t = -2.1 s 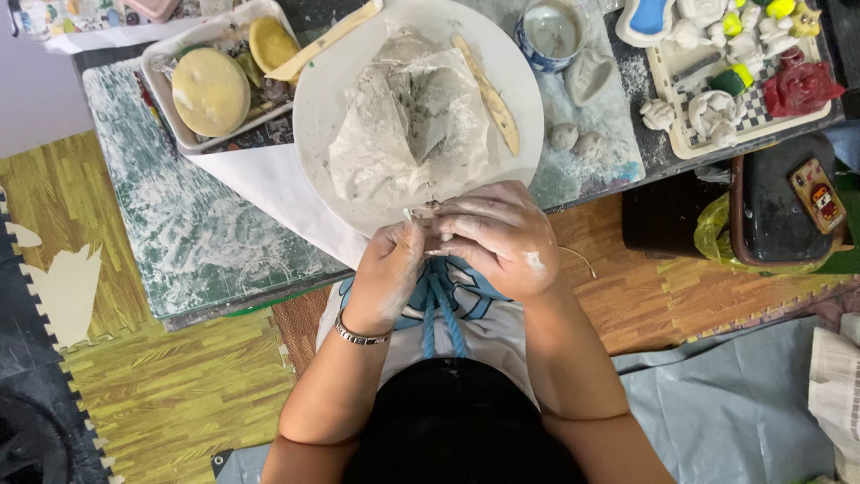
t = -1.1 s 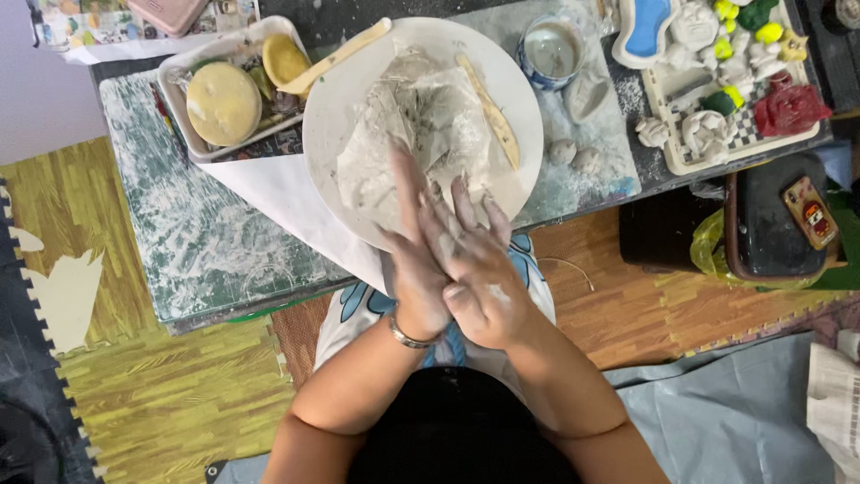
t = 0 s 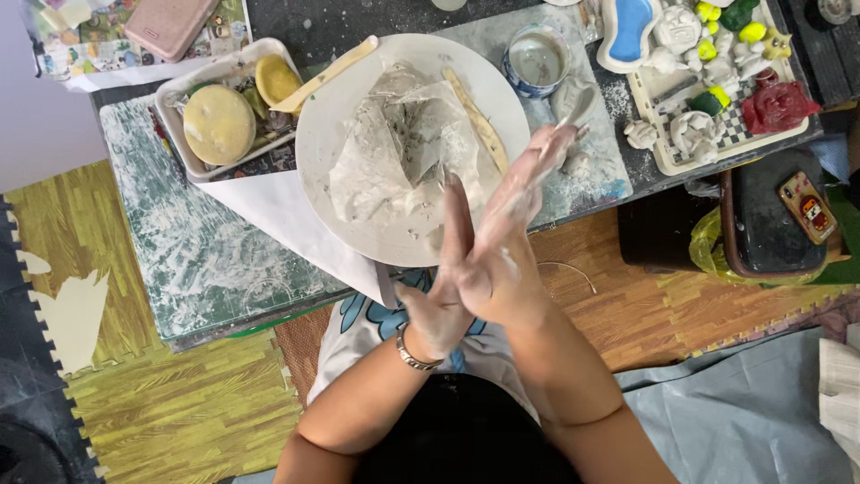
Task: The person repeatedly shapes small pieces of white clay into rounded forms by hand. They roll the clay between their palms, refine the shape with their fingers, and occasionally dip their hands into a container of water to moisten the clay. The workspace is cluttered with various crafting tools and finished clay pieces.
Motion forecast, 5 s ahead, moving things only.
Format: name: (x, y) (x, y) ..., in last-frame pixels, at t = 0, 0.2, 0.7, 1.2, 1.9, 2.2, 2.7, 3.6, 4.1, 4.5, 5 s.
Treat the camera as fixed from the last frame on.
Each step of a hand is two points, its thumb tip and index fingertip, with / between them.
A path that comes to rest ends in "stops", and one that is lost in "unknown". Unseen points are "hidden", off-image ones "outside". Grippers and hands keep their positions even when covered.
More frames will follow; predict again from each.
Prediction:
rounded white clay figure: (437, 239) (437, 239) (437, 239) (437, 239) (437, 239) (437, 239) (444, 242) (449, 276) (453, 267) (443, 266) (444, 274)
left hand: (388, 293)/(452, 177) (353, 280)/(427, 172) (486, 262)/(505, 234) (437, 279)/(442, 296) (430, 254)/(435, 236) (455, 270)/(435, 219) (461, 268)/(437, 226) (441, 288)/(470, 247) (427, 278)/(479, 255) (432, 286)/(455, 240) (445, 297)/(456, 246)
right hand: (470, 278)/(524, 172) (413, 297)/(476, 198) (557, 224)/(591, 147) (445, 294)/(433, 259) (500, 228)/(489, 221) (526, 216)/(513, 220) (525, 230)/(513, 226) (455, 292)/(453, 265) (492, 292)/(479, 224) (456, 306)/(452, 255) (466, 305)/(459, 268)

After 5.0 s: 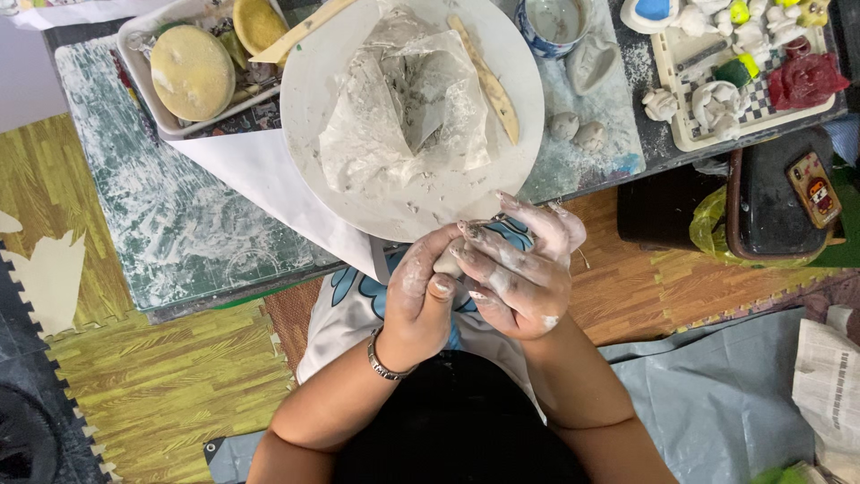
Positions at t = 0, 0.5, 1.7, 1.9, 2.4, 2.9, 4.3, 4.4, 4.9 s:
rounded white clay figure: (450, 263) (472, 299) (477, 287) (480, 288) (480, 284) (463, 289) (475, 312) (471, 307) (460, 295)
left hand: (448, 283)/(459, 226) (485, 327)/(480, 254) (475, 274)/(483, 259) (487, 305)/(488, 260) (487, 285)/(490, 254) (451, 306)/(478, 257) (465, 334)/(490, 276) (458, 324)/(489, 273) (451, 312)/(474, 268)
right hand: (470, 294)/(464, 252) (553, 319)/(570, 236) (524, 279)/(468, 243) (540, 247)/(464, 242) (515, 264)/(465, 251) (483, 325)/(471, 279) (501, 355)/(489, 295) (492, 347)/(484, 287) (465, 329)/(467, 294)

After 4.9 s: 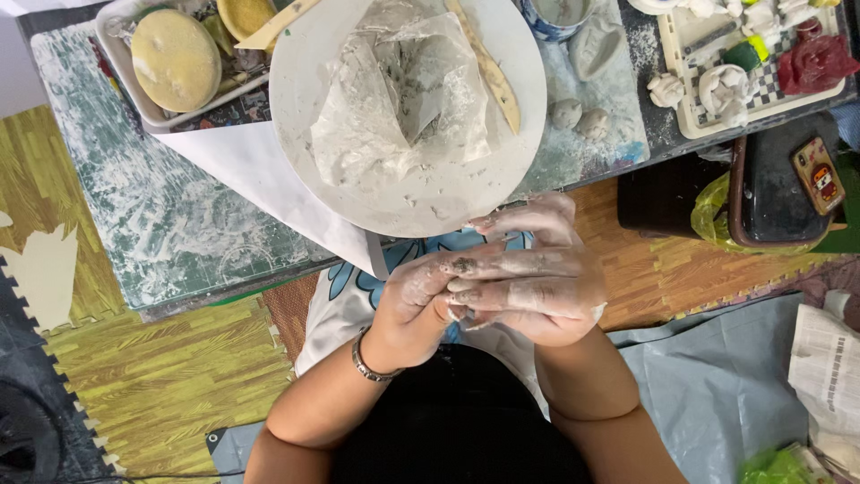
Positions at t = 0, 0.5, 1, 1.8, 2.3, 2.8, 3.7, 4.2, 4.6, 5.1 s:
rounded white clay figure: (461, 296) (461, 260) (464, 261) (465, 280) (475, 279) (486, 270) (474, 245) (474, 243) (455, 252) (454, 256)
left hand: (451, 312)/(475, 265) (456, 266)/(466, 257) (438, 254)/(471, 260) (489, 308)/(468, 250) (485, 308)/(485, 250) (467, 279)/(478, 254) (458, 262)/(462, 254) (453, 257)/(460, 249) (477, 281)/(442, 222) (445, 258)/(461, 237)
right hand: (466, 330)/(468, 294) (455, 267)/(454, 230) (436, 295)/(456, 223) (540, 244)/(490, 205) (516, 268)/(471, 274) (510, 242)/(463, 253) (495, 231)/(481, 212) (496, 225)/(485, 218) (482, 300)/(484, 210) (450, 276)/(454, 235)

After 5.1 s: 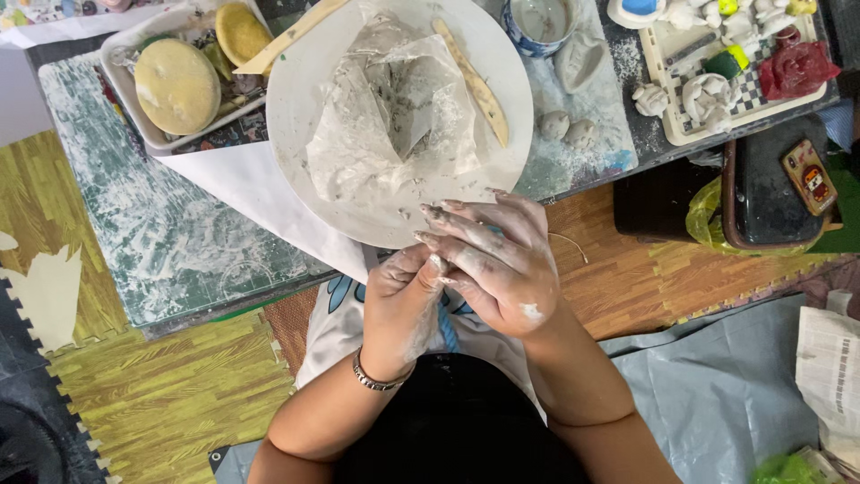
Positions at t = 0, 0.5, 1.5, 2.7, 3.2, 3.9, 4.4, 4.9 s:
rounded white clay figure: (443, 262) (446, 268) (427, 269) (424, 254) (422, 256) (423, 256) (432, 262) (422, 271)
left hand: (435, 265)/(451, 243) (441, 275)/(453, 254) (374, 240)/(431, 261) (381, 239)/(410, 254) (362, 234)/(426, 239) (368, 236)/(426, 250) (382, 255)/(422, 242) (358, 245)/(428, 259)
right hand: (439, 281)/(441, 242) (452, 279)/(457, 251) (444, 280)/(435, 233) (431, 264)/(436, 215) (439, 280)/(427, 216) (455, 260)/(441, 209) (418, 277)/(418, 216) (459, 287)/(425, 233)

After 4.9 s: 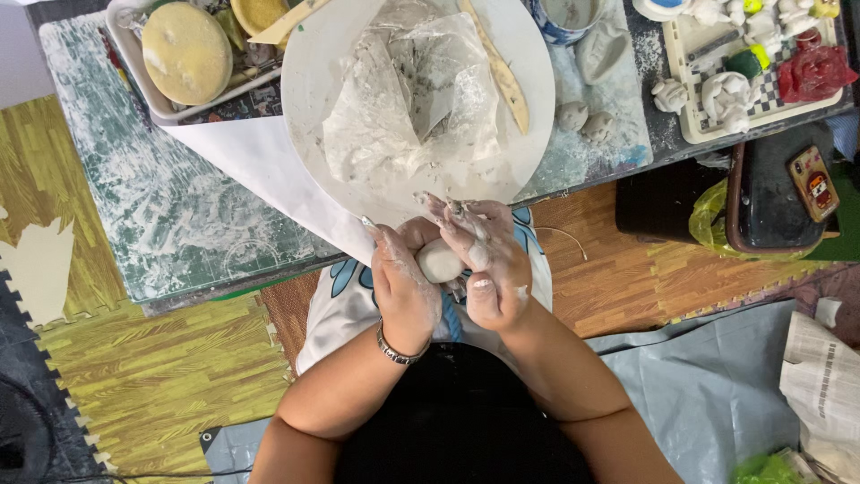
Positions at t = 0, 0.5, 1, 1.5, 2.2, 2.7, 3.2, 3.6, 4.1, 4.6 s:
rounded white clay figure: (441, 261) (448, 264) (466, 250) (472, 269) (462, 255) (470, 273) (471, 277) (475, 284) (466, 301) (474, 301)
left hand: (377, 230)/(445, 249) (383, 236)/(453, 259) (489, 291)/(459, 221) (495, 303)/(472, 258) (484, 281)/(451, 233) (455, 268)/(451, 246) (459, 281)/(450, 264) (463, 285)/(452, 268) (461, 302)/(469, 288) (466, 299)/(468, 288)
right hand: (479, 278)/(446, 222) (476, 285)/(462, 202) (520, 234)/(464, 189) (519, 252)/(464, 205) (484, 254)/(471, 227) (472, 302)/(472, 250) (483, 323)/(489, 268) (489, 323)/(490, 267) (508, 358)/(477, 315) (520, 360)/(477, 299)

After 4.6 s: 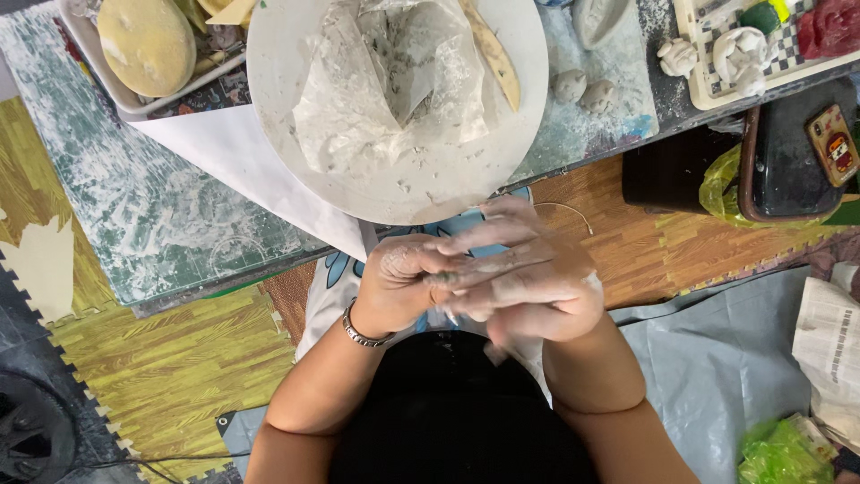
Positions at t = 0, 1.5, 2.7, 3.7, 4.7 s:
rounded white clay figure: (460, 296) (461, 278) (430, 201) (414, 203) (362, 179)
round white turntable: (398, 77) (398, 77) (398, 77) (401, 98) (410, 92)
clay-smeared wooden modeling knife: (490, 47) (490, 47) (490, 47) (473, 64) (478, 103)
flat pale wooden sculpting tool: (235, 9) (235, 9) (235, 9) outside outside
left hand: (454, 292)/(457, 279) (446, 287)/(444, 263) (429, 223)/(425, 187) (393, 225)/(392, 187) (386, 215)/(336, 150)
right hand: (505, 362)/(460, 296) (486, 336)/(473, 260) (518, 225)/(523, 146) (504, 194)/(500, 155) (503, 190)/(502, 149)

